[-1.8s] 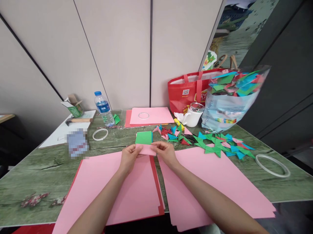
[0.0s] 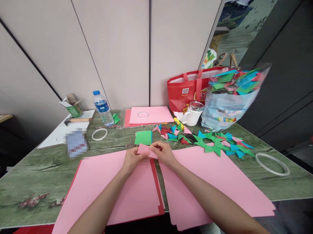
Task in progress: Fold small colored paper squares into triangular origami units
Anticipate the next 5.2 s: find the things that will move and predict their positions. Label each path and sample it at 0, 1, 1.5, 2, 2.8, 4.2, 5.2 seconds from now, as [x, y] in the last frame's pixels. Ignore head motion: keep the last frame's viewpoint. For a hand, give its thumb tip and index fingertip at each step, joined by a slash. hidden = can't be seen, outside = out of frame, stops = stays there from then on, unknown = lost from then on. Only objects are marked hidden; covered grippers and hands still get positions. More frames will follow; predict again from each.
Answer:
left hand: [150, 154]/[149, 151] [149, 155]/[153, 149] [149, 155]/[153, 149] [149, 155]/[151, 150] [148, 153]/[149, 148] [145, 152]/[145, 144] [145, 149]/[135, 132]
right hand: [151, 147]/[151, 150] [151, 147]/[151, 150] [152, 148]/[151, 151] [151, 148]/[149, 145] [150, 155]/[150, 150] [154, 149]/[152, 142] [157, 142]/[155, 141]

